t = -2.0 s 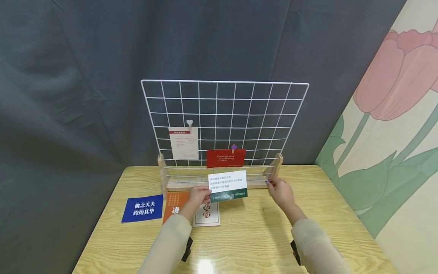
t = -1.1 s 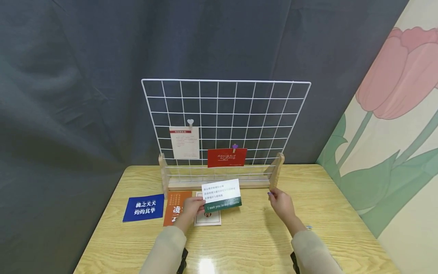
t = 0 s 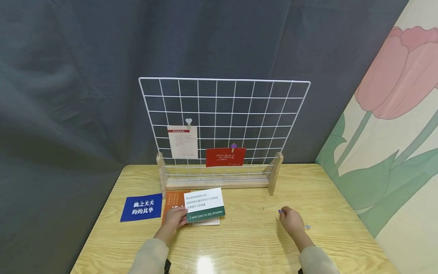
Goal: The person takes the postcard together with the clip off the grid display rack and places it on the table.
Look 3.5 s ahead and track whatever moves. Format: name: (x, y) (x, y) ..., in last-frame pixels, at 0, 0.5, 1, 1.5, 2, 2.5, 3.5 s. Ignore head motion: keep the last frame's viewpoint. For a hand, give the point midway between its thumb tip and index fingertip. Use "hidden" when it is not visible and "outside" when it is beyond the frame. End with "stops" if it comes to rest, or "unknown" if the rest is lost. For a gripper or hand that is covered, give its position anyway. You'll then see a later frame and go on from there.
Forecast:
white and green postcard: (205, 205) (192, 208) (178, 210) (164, 218) (151, 225) (142, 230) (135, 236)
blue heart clip: (280, 212) (282, 214) (284, 218) (286, 223) (288, 227) (289, 228) hidden
left hand: (192, 210) (178, 212) (164, 216) (148, 224) (135, 231) (124, 236) (118, 243)
right hand: (285, 212) (287, 215) (290, 219) (291, 225) (293, 228) (295, 229) (299, 231)

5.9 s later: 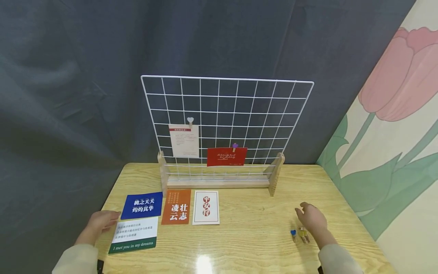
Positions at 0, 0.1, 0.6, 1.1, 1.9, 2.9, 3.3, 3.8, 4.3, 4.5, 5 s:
right hand: (304, 208) (303, 206) (297, 195) (290, 184) (278, 168) (259, 150) (254, 145) (248, 142) (241, 137) (239, 136) (232, 132)

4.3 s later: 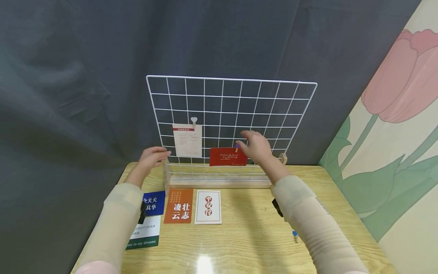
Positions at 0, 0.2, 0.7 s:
right hand: (244, 138) (242, 136) (235, 132)

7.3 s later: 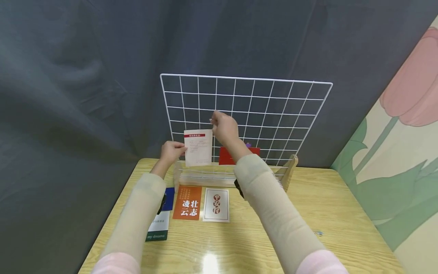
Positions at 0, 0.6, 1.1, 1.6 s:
white postcard with red header: hidden (201, 155) (207, 159) (215, 164)
white heart clip: hidden (211, 122) (214, 124) (219, 129)

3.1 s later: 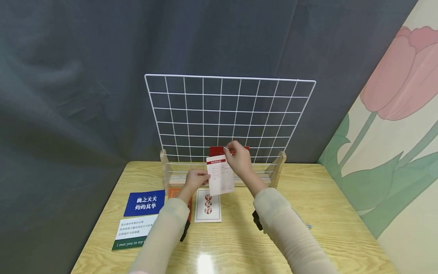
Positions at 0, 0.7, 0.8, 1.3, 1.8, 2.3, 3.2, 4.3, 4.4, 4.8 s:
white postcard with red header: hidden (224, 184) (224, 185) (227, 190) (230, 196) (231, 201) (234, 206) stops
white heart clip: hidden (236, 161) (237, 163) (246, 173) (254, 183) (262, 195) (282, 216) (301, 231) stops

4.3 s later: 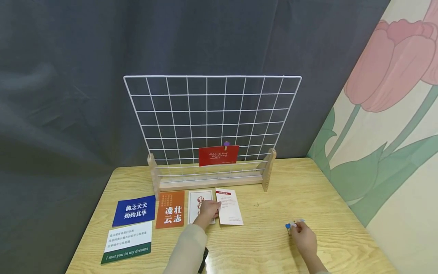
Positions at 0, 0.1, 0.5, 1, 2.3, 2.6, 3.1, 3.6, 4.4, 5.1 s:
left hand: (226, 202) (225, 203) (225, 204) (222, 203) (208, 190) (207, 186) (203, 179) (201, 171) (203, 162) (205, 158)
right hand: (300, 227) (301, 228) (303, 231) (306, 232) (306, 213) (304, 204) (302, 193) (299, 182) (283, 167) (267, 157)

